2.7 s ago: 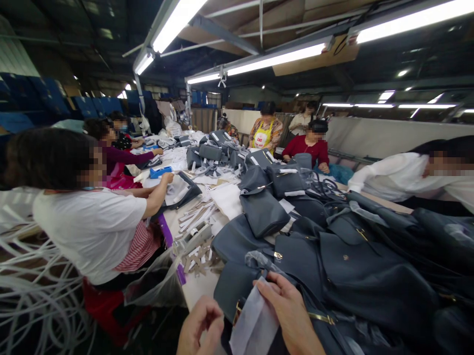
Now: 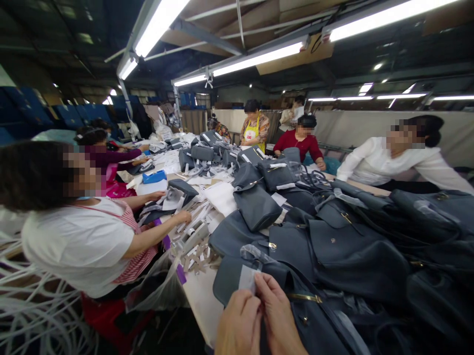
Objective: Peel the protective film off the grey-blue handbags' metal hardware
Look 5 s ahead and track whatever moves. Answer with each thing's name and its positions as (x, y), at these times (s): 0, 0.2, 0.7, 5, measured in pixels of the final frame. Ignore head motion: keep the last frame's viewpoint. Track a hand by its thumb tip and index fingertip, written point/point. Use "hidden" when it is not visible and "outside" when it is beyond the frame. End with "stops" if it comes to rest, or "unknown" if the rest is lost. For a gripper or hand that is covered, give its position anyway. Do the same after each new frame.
white tissue wrapping sheet: (248, 281) (253, 287) (247, 303) (250, 281)
left hand: (248, 312)/(260, 307) (251, 294)/(257, 289) (258, 295)/(248, 284) (257, 275)/(255, 289)
right hand: (255, 275)/(254, 281) (255, 278)/(253, 284) (254, 279)/(251, 293) (264, 292)/(268, 314)

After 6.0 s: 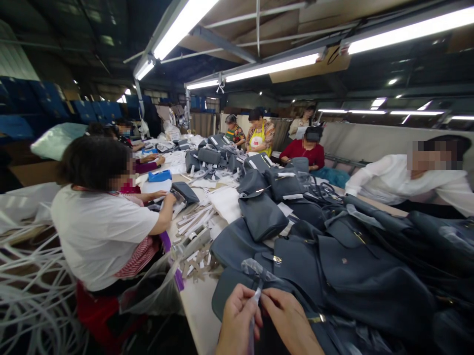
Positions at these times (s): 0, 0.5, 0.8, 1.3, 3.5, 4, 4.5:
grey-blue handbag: (252, 312) (251, 313) (251, 315) (251, 317) (274, 235) hidden hidden
white tissue wrapping sheet: (254, 308) (256, 311) (260, 313) (255, 315) (289, 185) hidden hidden
right hand: (261, 294)/(260, 310) (257, 291)/(256, 290) (264, 275)/(257, 290) (260, 295)/(257, 293) (320, 172)/(321, 169) (409, 274)/(403, 274) (343, 353)/outside

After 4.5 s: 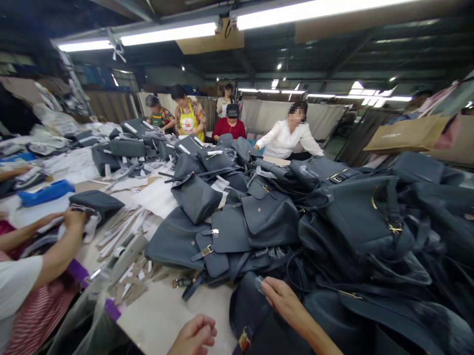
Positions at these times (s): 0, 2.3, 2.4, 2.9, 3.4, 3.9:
grey-blue handbag with gold buckle: (265, 319) hidden (259, 332) (253, 338) (245, 339) (242, 334)
left hand: (212, 323)/(213, 327) (194, 307)/(193, 286) (195, 313)/(196, 287) (234, 327)/(237, 344) outside outside

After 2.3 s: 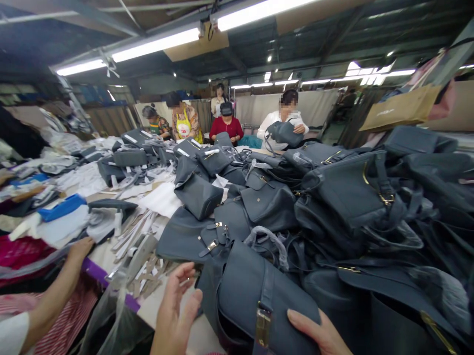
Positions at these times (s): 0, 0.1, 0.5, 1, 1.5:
grey-blue handbag with gold buckle: hidden (263, 306) (255, 308) (248, 310) (246, 307)
left hand: (201, 286)/(199, 271) (202, 290)/(201, 270) (237, 299)/(240, 313) (254, 334)/(254, 330) (256, 327)/(254, 326)

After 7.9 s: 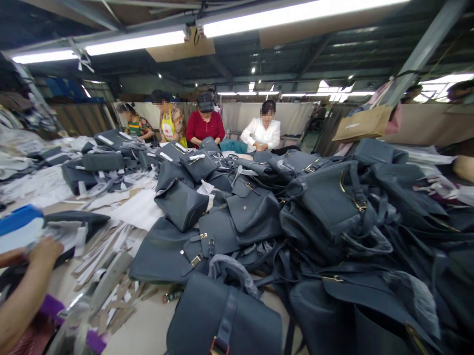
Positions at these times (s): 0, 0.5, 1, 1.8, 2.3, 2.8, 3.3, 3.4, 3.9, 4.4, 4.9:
grey-blue handbag with gold buckle: (226, 319) (226, 319) (226, 335) (222, 324) (211, 325) (207, 326) (206, 326) (206, 326) (206, 323) stops

